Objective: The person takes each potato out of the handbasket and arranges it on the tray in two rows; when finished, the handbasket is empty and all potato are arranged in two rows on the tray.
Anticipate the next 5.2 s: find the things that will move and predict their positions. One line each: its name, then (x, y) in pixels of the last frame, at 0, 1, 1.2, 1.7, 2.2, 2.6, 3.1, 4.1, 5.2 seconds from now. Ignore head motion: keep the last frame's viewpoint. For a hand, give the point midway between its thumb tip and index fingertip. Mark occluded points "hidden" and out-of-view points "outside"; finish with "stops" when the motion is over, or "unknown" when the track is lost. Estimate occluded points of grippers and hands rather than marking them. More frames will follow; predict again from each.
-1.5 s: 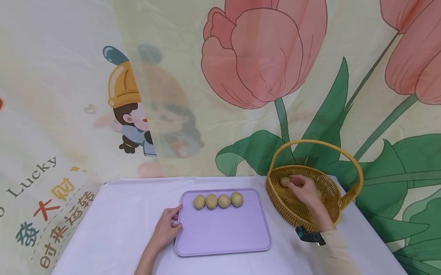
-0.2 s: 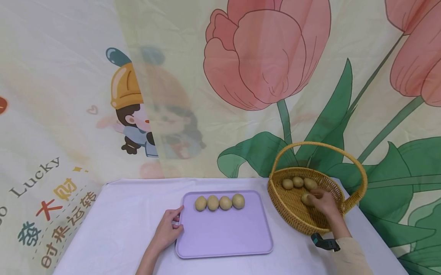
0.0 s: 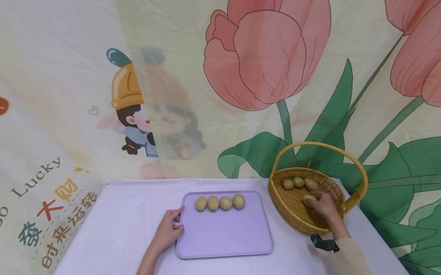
yellow-brown potato: (309, 200) (309, 201) (308, 201) (308, 196) (305, 194) (301, 194) (284, 192) (226, 210) (202, 222)
right hand: (309, 196) (309, 199) (309, 199) (309, 195) (306, 193) (302, 194) (285, 191) (226, 211) (200, 223)

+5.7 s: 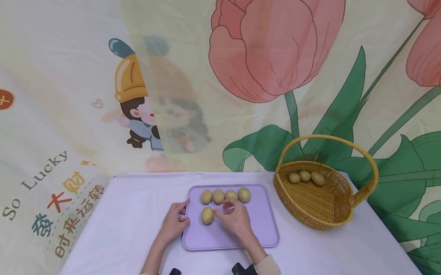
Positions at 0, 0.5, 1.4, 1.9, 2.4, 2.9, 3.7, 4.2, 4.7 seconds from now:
yellow-brown potato: (318, 178) (318, 178) (317, 179) (317, 180) (317, 181) (314, 184) (310, 179) (299, 177) (274, 187)
right hand: (217, 209) (253, 186) (321, 176) (320, 177) (320, 179) (315, 182) (312, 177) (301, 177) (274, 185)

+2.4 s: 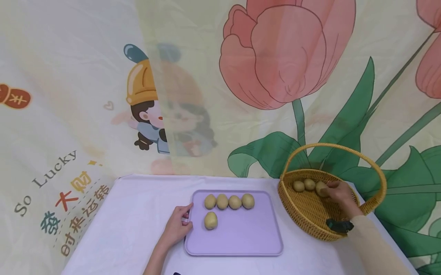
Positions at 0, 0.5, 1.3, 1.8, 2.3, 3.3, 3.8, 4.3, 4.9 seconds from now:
yellow-brown potato: (322, 189) (320, 192) (316, 187) (305, 185) (279, 193) (237, 218) (233, 221) (227, 221) (225, 221)
right hand: (326, 187) (320, 190) (317, 185) (307, 184) (279, 192) (237, 217) (233, 219) (226, 220) (224, 220)

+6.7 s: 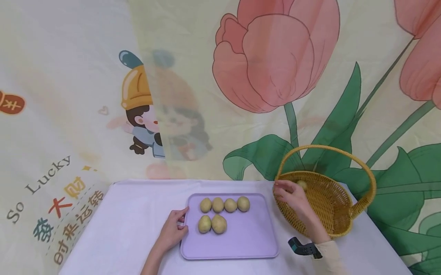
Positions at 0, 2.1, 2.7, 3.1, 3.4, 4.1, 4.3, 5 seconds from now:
yellow-brown potato: (302, 185) (302, 192) (303, 187) (301, 189) (296, 190) (259, 211) (249, 218) (234, 224)
right hand: (275, 186) (303, 189) (304, 186) (302, 187) (294, 189) (257, 212) (247, 217) (232, 223)

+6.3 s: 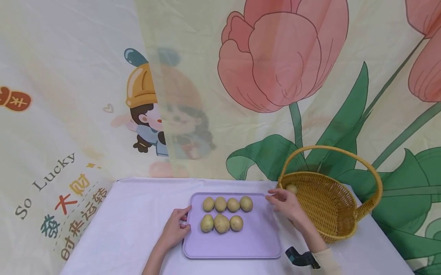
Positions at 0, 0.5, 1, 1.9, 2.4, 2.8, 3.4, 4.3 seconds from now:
yellow-brown potato: (291, 189) (291, 189) (291, 189) (288, 190) (293, 188) (284, 192) (258, 215) (250, 221)
right hand: (266, 197) (291, 183) (291, 184) (288, 189) (295, 187) (285, 192) (257, 215) (253, 218)

